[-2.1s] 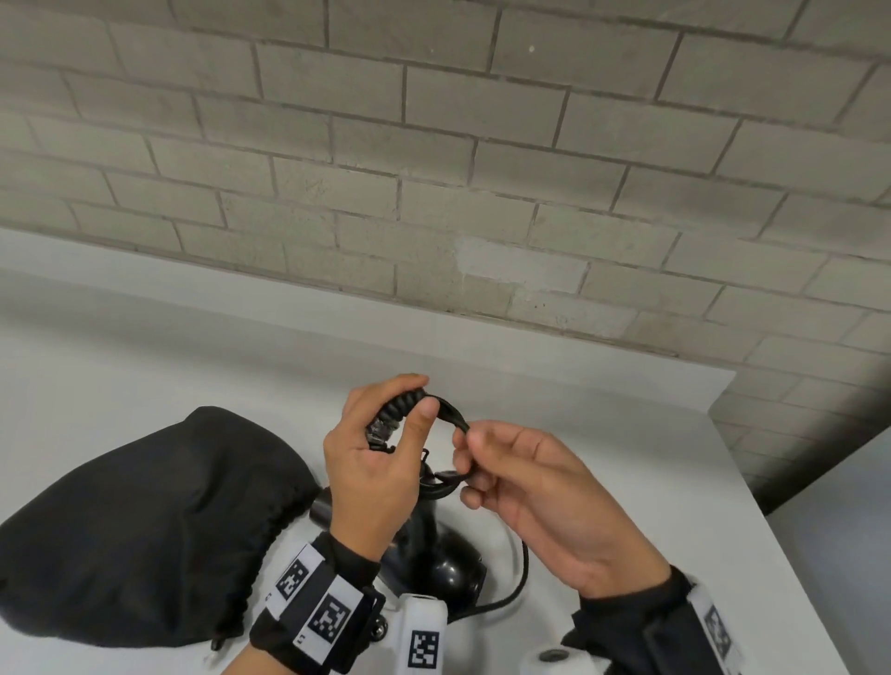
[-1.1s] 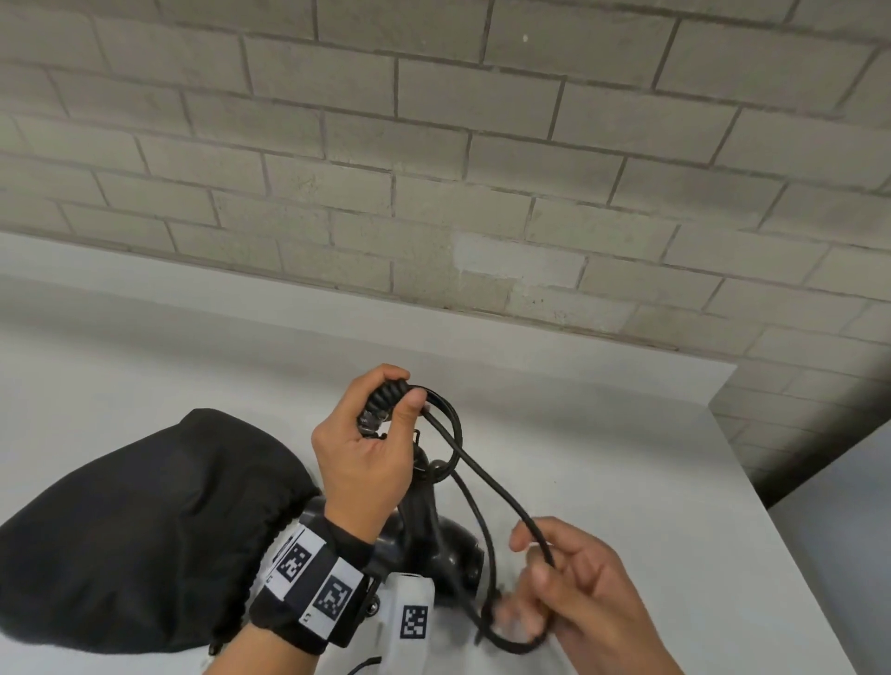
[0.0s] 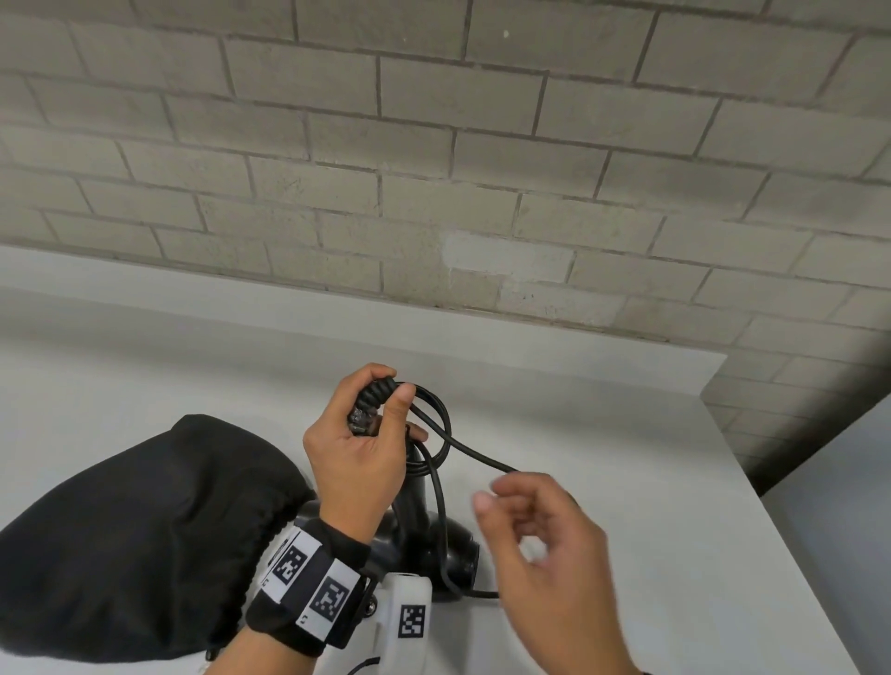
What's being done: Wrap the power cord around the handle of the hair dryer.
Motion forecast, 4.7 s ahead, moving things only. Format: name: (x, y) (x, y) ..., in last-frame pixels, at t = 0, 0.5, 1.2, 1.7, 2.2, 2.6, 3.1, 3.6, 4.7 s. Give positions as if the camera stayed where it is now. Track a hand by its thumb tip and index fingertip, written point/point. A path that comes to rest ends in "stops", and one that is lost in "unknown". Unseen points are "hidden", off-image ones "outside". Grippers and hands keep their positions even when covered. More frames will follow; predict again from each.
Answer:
black hair dryer with power cord: (418, 536) (410, 545) (411, 544) (409, 550) (413, 554) (409, 552) (414, 551) (420, 552) (415, 537)
left hand: (405, 387)/(395, 377) (408, 397)/(401, 385) (399, 386)/(388, 379) (411, 405)/(398, 389) (435, 430)/(423, 406) (401, 413)/(392, 399) (421, 404)/(409, 401) (424, 407)/(409, 395) (408, 390)/(397, 377)
right hand: (466, 505)/(481, 502) (493, 507)/(476, 496) (530, 512)/(530, 476) (468, 408)/(461, 407) (436, 378)/(434, 377) (430, 421)/(414, 424) (422, 472)/(424, 460) (429, 458)/(419, 445) (463, 497)/(483, 503)

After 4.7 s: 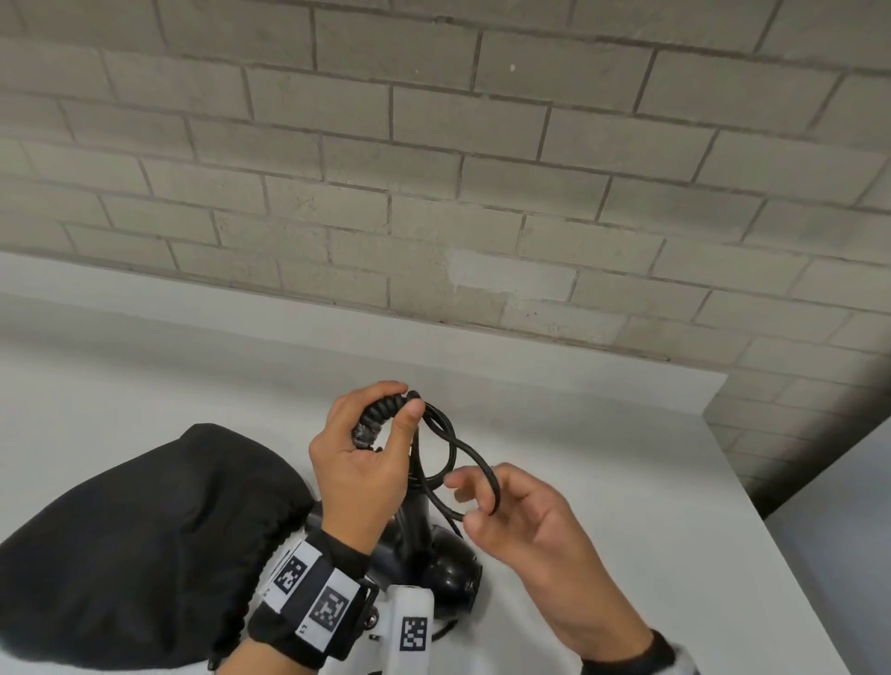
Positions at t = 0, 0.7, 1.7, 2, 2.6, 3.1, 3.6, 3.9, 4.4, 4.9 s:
black hair dryer with power cord: (420, 547) (424, 551) (418, 544) (422, 542) (414, 547) (420, 550) (413, 555) (416, 557) (415, 569) (415, 565)
left hand: (415, 403)/(404, 391) (430, 414)/(418, 398) (409, 391)/(394, 386) (410, 397)/(398, 389) (405, 401)/(393, 395) (415, 406)/(404, 400) (410, 417)/(402, 403) (424, 423)/(411, 401) (456, 464)/(438, 420) (428, 437)/(416, 408)
right hand: (468, 508)/(486, 515) (578, 513)/(508, 509) (579, 574)/(565, 570) (522, 526)/(533, 520) (569, 548)/(578, 593) (492, 516)/(504, 483) (458, 465)/(443, 462) (463, 444)/(447, 443) (451, 382)/(438, 391) (455, 428)/(427, 432)

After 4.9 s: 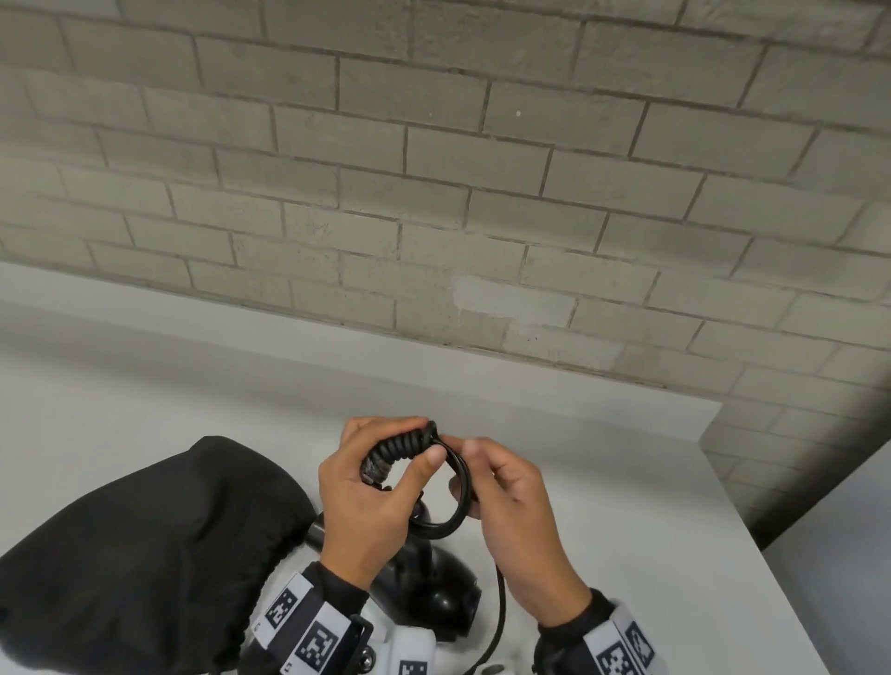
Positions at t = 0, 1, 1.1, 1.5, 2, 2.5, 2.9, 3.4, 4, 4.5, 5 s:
black hair dryer with power cord: (422, 572) (426, 562) (427, 562) (428, 563) (429, 554) (424, 552) (418, 543) (429, 550) (433, 546) (454, 540) (430, 534)
left hand: (437, 449)/(426, 422) (446, 424)/(438, 408) (445, 425)/(438, 408) (435, 417)/(419, 381) (421, 405)/(414, 391) (410, 398)/(402, 389) (392, 393)/(386, 386) (418, 401)/(408, 395) (423, 403)/(415, 401) (457, 411)/(444, 404) (422, 414)/(414, 404)
right hand: (461, 442)/(434, 445) (451, 463)/(452, 444) (448, 462)/(447, 454) (471, 423)/(471, 452) (489, 435)/(476, 459) (507, 486)/(485, 501) (559, 576)/(550, 589) (571, 515)/(584, 501) (528, 520)/(490, 524) (539, 530)/(497, 529) (516, 582)/(532, 594)

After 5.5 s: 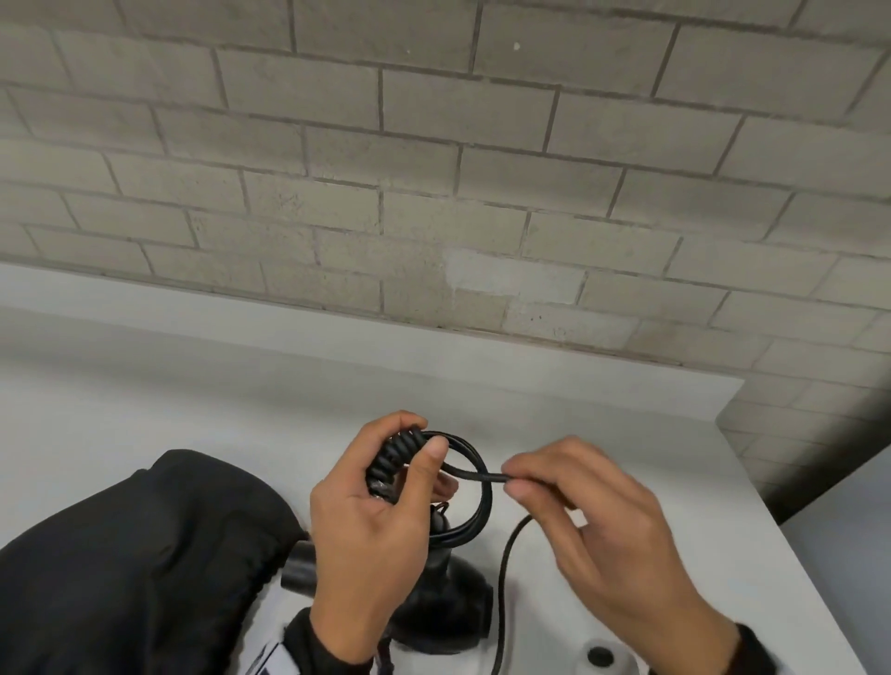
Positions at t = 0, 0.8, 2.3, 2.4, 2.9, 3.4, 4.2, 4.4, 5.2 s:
black hair dryer with power cord: (436, 587) (427, 604) (401, 567) (403, 566) (405, 571) (405, 574) (411, 596) (413, 600) (406, 591)
left hand: (443, 447)/(432, 430) (442, 458)/(438, 442) (414, 402)/(410, 398) (414, 403)/(408, 395) (407, 404)/(403, 395) (397, 405)/(396, 395) (405, 416)/(399, 405) (408, 421)/(401, 411) (397, 428)/(393, 416)
right hand: (515, 478)/(506, 471) (454, 433)/(441, 450) (452, 439)/(454, 474) (454, 452)/(449, 469) (463, 513)/(493, 515) (554, 549)/(500, 549) (520, 562)/(536, 548) (439, 537)/(420, 559) (516, 599)/(526, 622)

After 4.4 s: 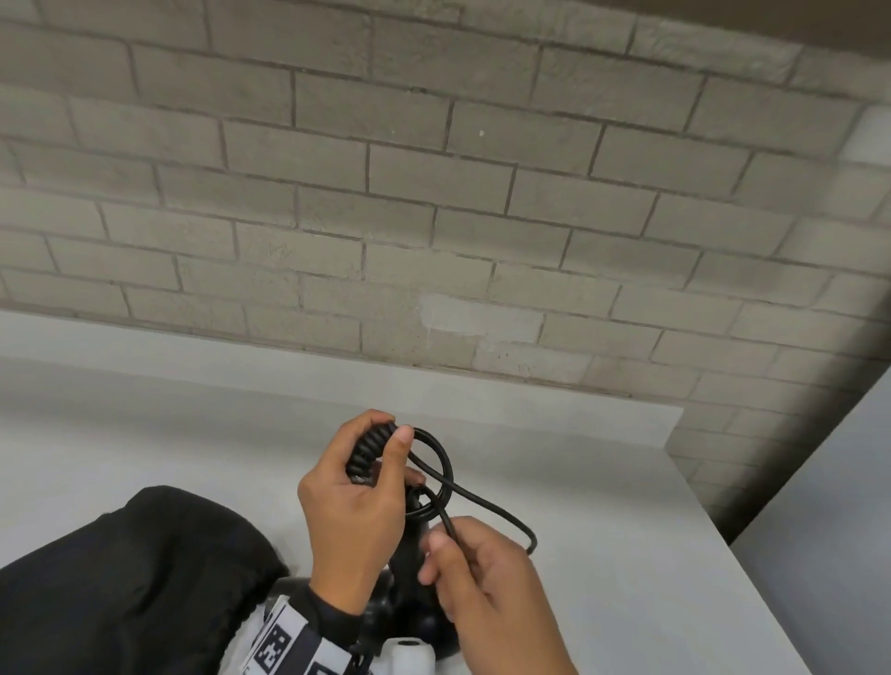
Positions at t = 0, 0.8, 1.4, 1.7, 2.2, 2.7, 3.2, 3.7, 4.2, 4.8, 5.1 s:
black hair dryer with power cord: (411, 592) (403, 588) (405, 603) (405, 606) (410, 589) (415, 588) (414, 589) (406, 591) (409, 616) (404, 608) (398, 606)
left hand: (404, 433)/(396, 425) (394, 439)/(389, 430) (440, 492)/(411, 446) (456, 495)/(437, 458) (417, 465)/(404, 442) (424, 457)/(412, 443) (433, 450)/(406, 444) (431, 447)/(421, 431) (440, 464)/(433, 441) (409, 447)/(402, 428) (393, 446)/(386, 427)
right hand: (431, 536)/(415, 556) (499, 594)/(508, 615) (465, 419)/(461, 417) (443, 409)/(439, 410) (423, 505)/(420, 487) (420, 501)/(435, 480) (419, 490)/(414, 517) (445, 481)/(442, 501) (480, 470)/(502, 519) (526, 526)/(489, 557) (509, 654)/(497, 633)

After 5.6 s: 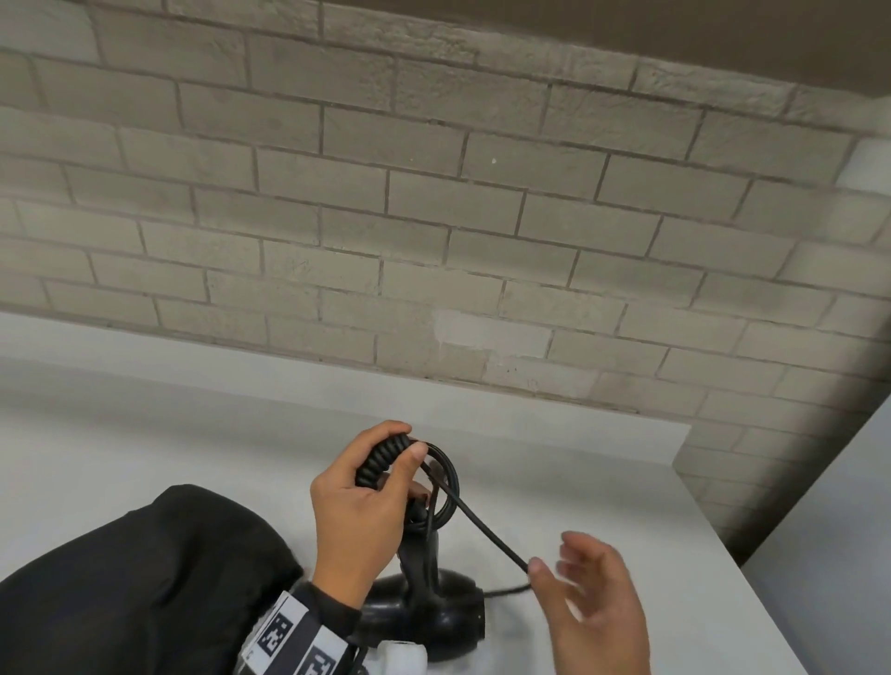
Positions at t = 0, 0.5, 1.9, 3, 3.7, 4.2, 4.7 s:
left hand: (419, 453)/(411, 435) (425, 456)/(418, 438) (428, 461)/(420, 445) (456, 495)/(439, 466) (446, 474)/(440, 458) (437, 467)/(430, 451) (449, 478)/(428, 455)
right hand: (513, 562)/(552, 539) (418, 558)/(429, 543) (466, 580)/(471, 559) (466, 493)/(447, 494) (452, 518)/(448, 505) (447, 514)/(477, 474) (465, 503)/(476, 470)

